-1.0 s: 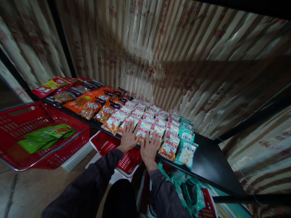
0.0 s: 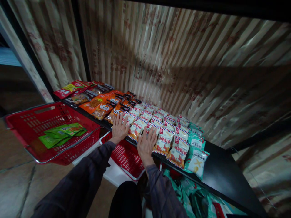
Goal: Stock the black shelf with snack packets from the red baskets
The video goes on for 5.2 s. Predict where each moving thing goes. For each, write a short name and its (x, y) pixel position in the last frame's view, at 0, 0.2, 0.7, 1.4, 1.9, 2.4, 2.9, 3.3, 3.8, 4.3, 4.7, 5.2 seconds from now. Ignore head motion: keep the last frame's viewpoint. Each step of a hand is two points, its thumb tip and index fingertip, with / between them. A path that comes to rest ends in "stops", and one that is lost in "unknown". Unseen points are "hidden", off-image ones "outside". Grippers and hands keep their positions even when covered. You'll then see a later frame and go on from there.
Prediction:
left hand: (129, 124)/(127, 116) (130, 125)/(129, 117) (130, 124)/(130, 116) (131, 122)/(129, 114) (133, 122)/(130, 114) (132, 123)/(131, 115) (131, 123)/(130, 115) (124, 120)/(121, 111) (112, 113)/(103, 110) (113, 113)/(104, 110) (122, 117)/(118, 109) (132, 125)/(129, 118)
right hand: (141, 135)/(146, 127) (139, 136)/(142, 127) (135, 136)/(138, 127) (135, 136)/(137, 128) (135, 137)/(137, 128) (134, 138)/(136, 129) (134, 138)/(135, 129) (135, 138)/(136, 128) (136, 136)/(136, 128) (133, 137)/(135, 129) (136, 137)/(137, 129) (143, 142)/(145, 133)

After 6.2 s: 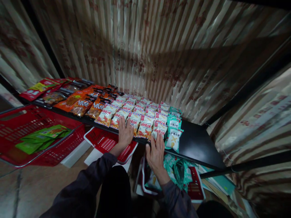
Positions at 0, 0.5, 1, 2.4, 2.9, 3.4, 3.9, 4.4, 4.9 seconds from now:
left hand: (132, 127)/(130, 118) (158, 145)/(159, 135) (161, 137)/(161, 128) (168, 140)/(166, 130) (165, 135)/(163, 126) (163, 135)/(161, 126) (156, 132)/(153, 123) (151, 133)/(148, 125) (133, 128)/(128, 121)
right hand: (148, 145)/(151, 135) (164, 147)/(167, 138) (173, 140)/(174, 132) (178, 136)/(178, 130) (177, 136)/(178, 130) (174, 137)/(177, 129) (163, 139)/(166, 129) (155, 140)/(156, 131) (154, 141)/(155, 131)

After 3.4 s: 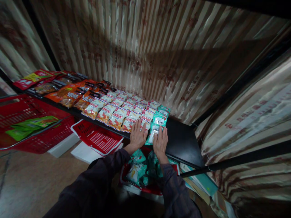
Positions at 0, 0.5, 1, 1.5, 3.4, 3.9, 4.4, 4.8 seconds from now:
teal and white snack packet: hidden hidden hidden hidden (152, 167) (148, 169) (144, 171) (149, 174)
left hand: (146, 131)/(146, 122) (139, 128)/(138, 119) (135, 128)/(134, 121) (118, 122)/(114, 115) (150, 174)/(154, 158) unknown
right hand: (156, 134)/(160, 127) (144, 134)/(149, 125) (137, 136)/(139, 127) (135, 136)/(139, 127) (158, 165)/(155, 162) unknown

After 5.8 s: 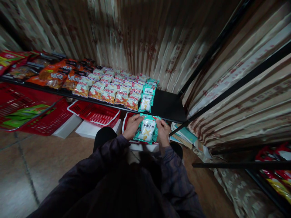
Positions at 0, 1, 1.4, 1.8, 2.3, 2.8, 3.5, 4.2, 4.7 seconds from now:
teal and white snack packet: (147, 128) (148, 128) (146, 118) (147, 119) (146, 119) (145, 121) (143, 125) (150, 121) (149, 121)
left hand: (145, 116)/(143, 120) (149, 122)/(147, 123) (148, 113)/(145, 113) (148, 111)/(145, 112) (144, 110)/(142, 111) (141, 113)/(141, 114) (145, 110)/(143, 111) (141, 108)/(142, 109) (143, 113)/(142, 113)
right hand: (156, 119)/(156, 124) (158, 117)/(156, 118) (144, 131)/(146, 131) (142, 131)/(145, 131) (142, 132)/(144, 133) (151, 131)/(153, 133) (149, 135)/(152, 138) (155, 134)/(154, 133) (154, 137)/(151, 132)

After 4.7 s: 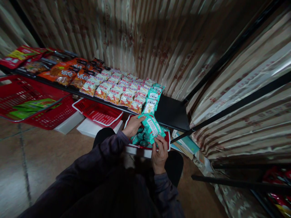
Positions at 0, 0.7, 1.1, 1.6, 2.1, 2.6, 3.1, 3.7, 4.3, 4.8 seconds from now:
teal and white snack packet: (152, 127) (151, 128) (148, 131) (148, 132) (149, 133) (149, 133) (149, 133) (147, 135) (151, 133) (154, 131)
left hand: (147, 117)/(146, 117) (142, 117)/(142, 117) (147, 118)/(145, 118) (147, 117)/(145, 119) (146, 117)/(144, 120) (145, 119)/(144, 120) (145, 119)/(144, 120) (144, 123)/(146, 121) (148, 120)/(146, 120) (153, 118)/(152, 118)
right hand: (156, 143)/(153, 138) (158, 138)/(161, 138) (158, 139)/(160, 141) (160, 140)/(160, 141) (164, 140)/(163, 142) (162, 141)/(161, 140) (159, 143)/(159, 138) (158, 147)/(155, 145) (158, 143)/(157, 142) (160, 141)/(159, 139)

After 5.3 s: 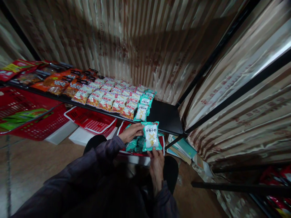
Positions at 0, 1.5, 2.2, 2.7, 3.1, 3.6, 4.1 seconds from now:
teal and white snack packet: (151, 136) (156, 131) (151, 131) (151, 134) (150, 135) (157, 127) (163, 120)
left hand: (147, 126)/(143, 127) (157, 132)/(156, 126) (153, 132)/(152, 125) (152, 133)/(150, 129) (151, 136)/(149, 132) (159, 127)/(156, 125) (159, 123)/(156, 120)
right hand: (153, 147)/(154, 147) (154, 141)/(154, 143) (153, 143)/(154, 145) (154, 146)/(155, 145) (155, 143)/(156, 140) (160, 132)/(160, 130) (166, 122)/(167, 122)

